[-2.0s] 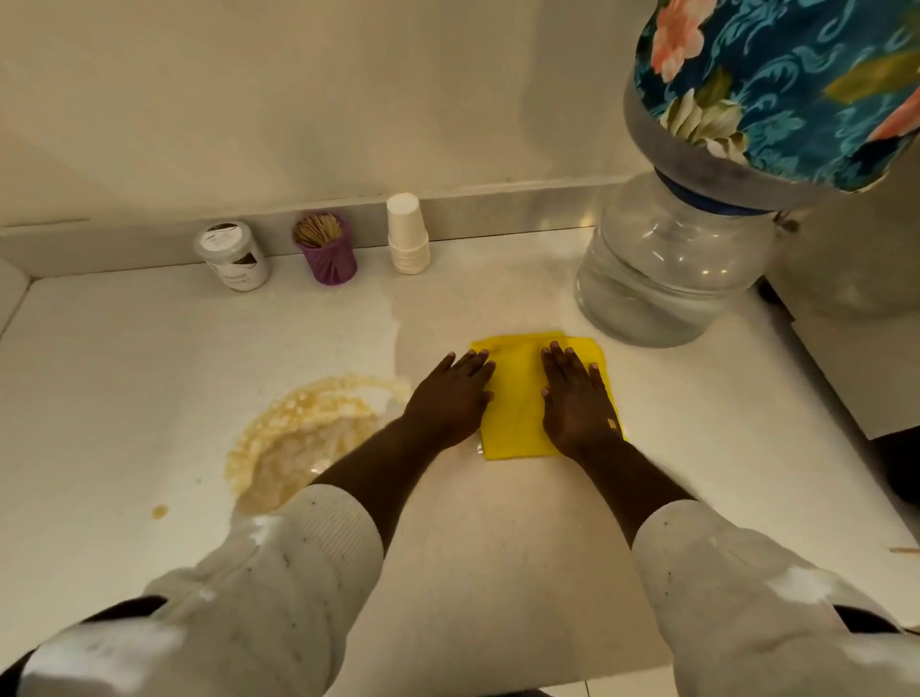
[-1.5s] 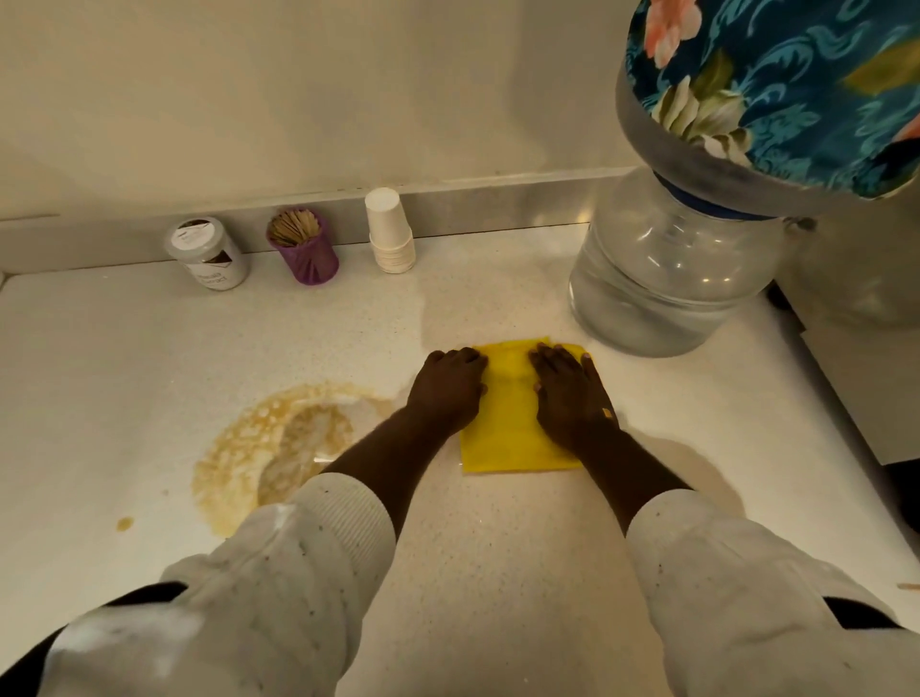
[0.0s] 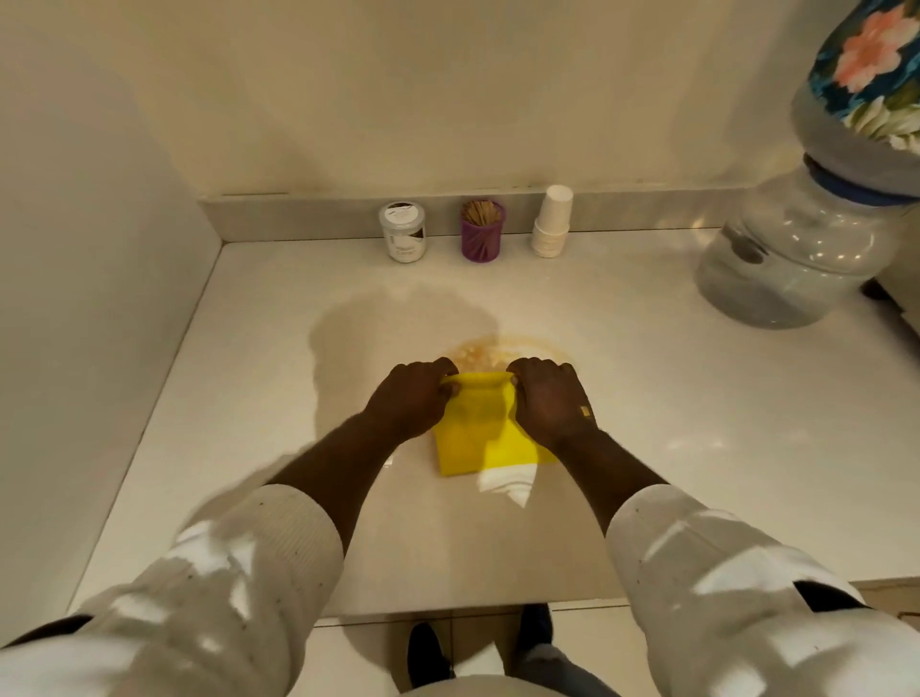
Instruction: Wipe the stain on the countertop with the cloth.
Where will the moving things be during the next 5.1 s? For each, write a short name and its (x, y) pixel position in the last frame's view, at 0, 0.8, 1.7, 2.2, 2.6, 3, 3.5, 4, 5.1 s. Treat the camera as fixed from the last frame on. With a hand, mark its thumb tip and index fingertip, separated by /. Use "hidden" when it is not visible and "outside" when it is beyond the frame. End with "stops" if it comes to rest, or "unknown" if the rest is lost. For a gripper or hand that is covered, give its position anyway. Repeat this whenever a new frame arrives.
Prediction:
yellow cloth: (496, 423) (486, 413) (475, 360) (467, 385) (403, 418) (468, 409) (525, 430) (517, 409) (443, 390)
left hand: (454, 384)/(451, 376) (414, 379)/(401, 342) (373, 354)/(365, 322) (368, 353)/(362, 324) (347, 366)/(336, 341) (347, 391)/(334, 360) (408, 390)/(389, 358) (411, 373)/(384, 342) (377, 355)/(357, 329)
right hand: (522, 388)/(513, 376) (442, 416)/(451, 373) (424, 357)/(442, 322) (419, 387)/(433, 348) (349, 429)/(364, 383) (414, 404)/(435, 365) (479, 424)/(498, 383) (463, 409)/(479, 367) (395, 401)/(408, 357)

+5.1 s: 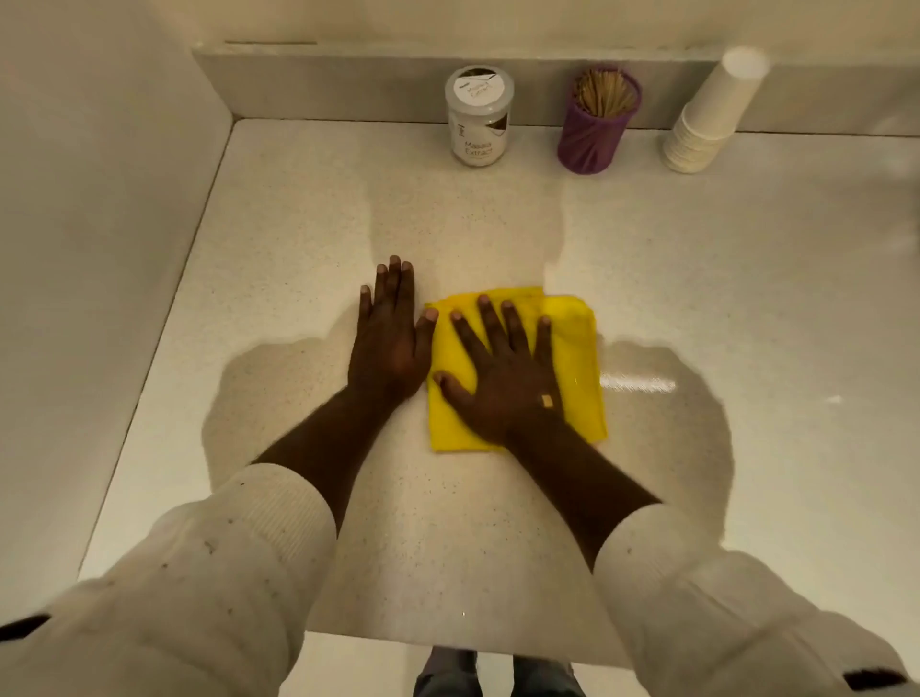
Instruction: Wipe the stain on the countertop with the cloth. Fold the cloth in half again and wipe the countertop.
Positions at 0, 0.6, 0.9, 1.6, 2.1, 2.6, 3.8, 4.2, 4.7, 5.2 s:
yellow cloth: (515, 369) (545, 297) (455, 367) (607, 482) (662, 431) (628, 295) (483, 474) (601, 456) (615, 492) (638, 485)
left hand: (429, 313)/(404, 268) (431, 313)/(405, 267) (403, 303)/(373, 263) (411, 392)/(390, 339) (438, 349)/(413, 297) (441, 334)/(411, 279) (366, 390)/(331, 334) (406, 400)/(386, 336) (570, 452)/(570, 402) (599, 435)/(591, 418)
right hand: (448, 376)/(470, 314) (474, 289)/(505, 241) (382, 379)/(407, 317) (517, 463)/(553, 404) (590, 409)/(627, 357) (552, 277)/(590, 238) (418, 468)/(441, 400) (526, 441)/(562, 383) (624, 459)/(628, 412) (674, 437)/(662, 424)

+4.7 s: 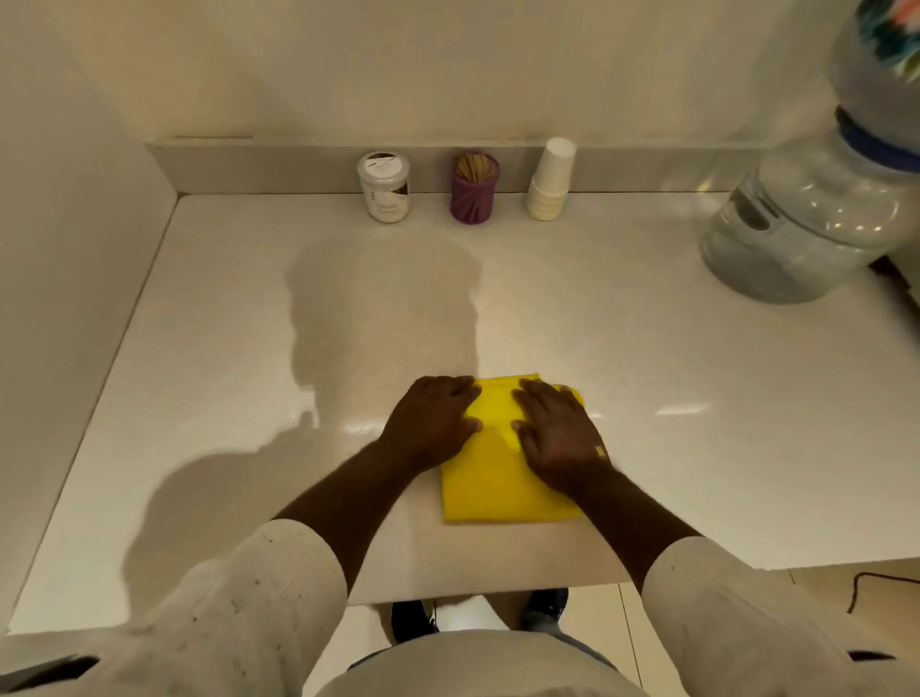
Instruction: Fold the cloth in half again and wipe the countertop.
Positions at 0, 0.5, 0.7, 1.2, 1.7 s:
yellow cloth: (515, 450) (532, 443) (561, 435) (681, 357) (684, 323)
left hand: (476, 421)/(473, 385) (496, 404)/(490, 395) (531, 388)/(528, 383) (643, 320)/(644, 310) (659, 293)/(653, 275)
right hand: (517, 422)/(518, 389) (554, 403)/(544, 395) (596, 392)/(582, 378) (718, 319)/(700, 311) (707, 296)/(699, 280)

